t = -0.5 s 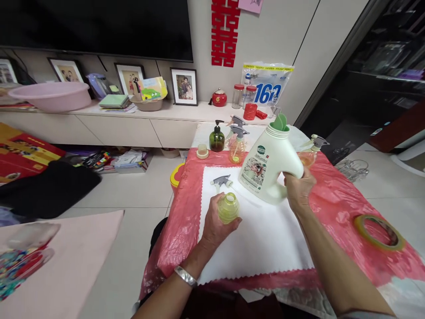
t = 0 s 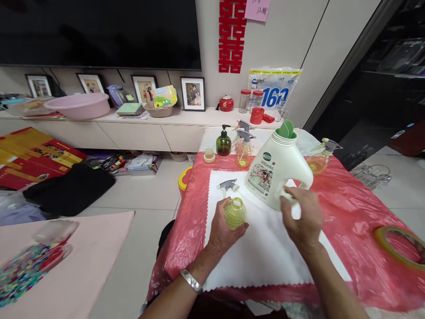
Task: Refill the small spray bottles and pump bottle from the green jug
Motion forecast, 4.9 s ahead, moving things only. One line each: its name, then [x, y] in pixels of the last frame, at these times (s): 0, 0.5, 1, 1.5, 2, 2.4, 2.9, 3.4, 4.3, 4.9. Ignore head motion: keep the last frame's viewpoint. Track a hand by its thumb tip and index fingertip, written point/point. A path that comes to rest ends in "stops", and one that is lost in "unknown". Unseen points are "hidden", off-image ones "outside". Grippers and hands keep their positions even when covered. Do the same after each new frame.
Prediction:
yellow spray bottle: [235, 214] [234, 214] [236, 214] [237, 214] [236, 214] [235, 214] [235, 214] [234, 215] [233, 213] [228, 219]
gray and green trigger spray head: [228, 186] [243, 177] [267, 161] [294, 161] [243, 197] [245, 198] [245, 198] [245, 200] [248, 201] [240, 204]
left hand: [247, 223]/[229, 200] [246, 223]/[230, 199] [246, 224]/[230, 199] [246, 224]/[230, 199] [246, 224]/[231, 199] [248, 225]/[232, 200] [247, 226]/[232, 198] [249, 233]/[233, 199] [246, 215]/[232, 196] [241, 216]/[236, 200]

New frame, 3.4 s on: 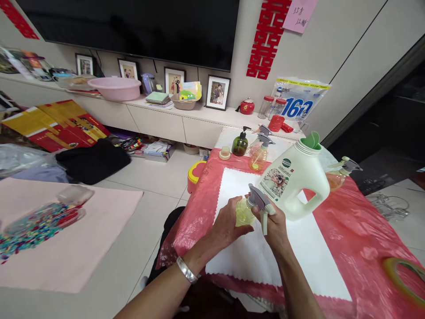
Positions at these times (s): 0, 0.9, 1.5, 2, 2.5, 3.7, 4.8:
gray and green trigger spray head: [259, 199] [262, 200] [252, 202] [250, 194] [254, 193] stops
left hand: [256, 231]/[244, 197] [258, 212]/[247, 193] [253, 212]/[250, 197] [251, 212]/[247, 197] [251, 214]/[247, 194] [251, 213]/[247, 194] [251, 213]/[239, 190]

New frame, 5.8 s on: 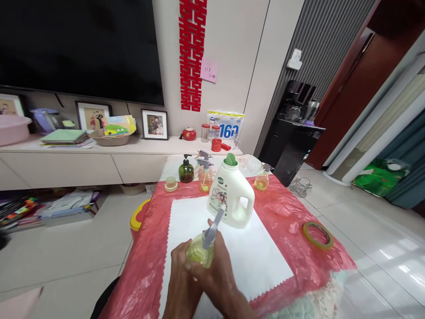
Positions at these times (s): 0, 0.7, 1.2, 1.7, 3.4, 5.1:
yellow spray bottle: [199, 253] [213, 260] [233, 257] [284, 208] hidden [272, 191]
gray and green trigger spray head: [212, 230] [230, 219] [249, 220] [297, 185] hidden [279, 176]
left hand: [205, 262]/[196, 243] [225, 274]/[204, 242] [230, 284]/[216, 247] [186, 244]/[185, 230] [185, 246]/[186, 231] unknown
right hand: [194, 265]/[204, 232] [214, 277]/[223, 236] [228, 267]/[240, 233] [277, 209]/[289, 194] unknown

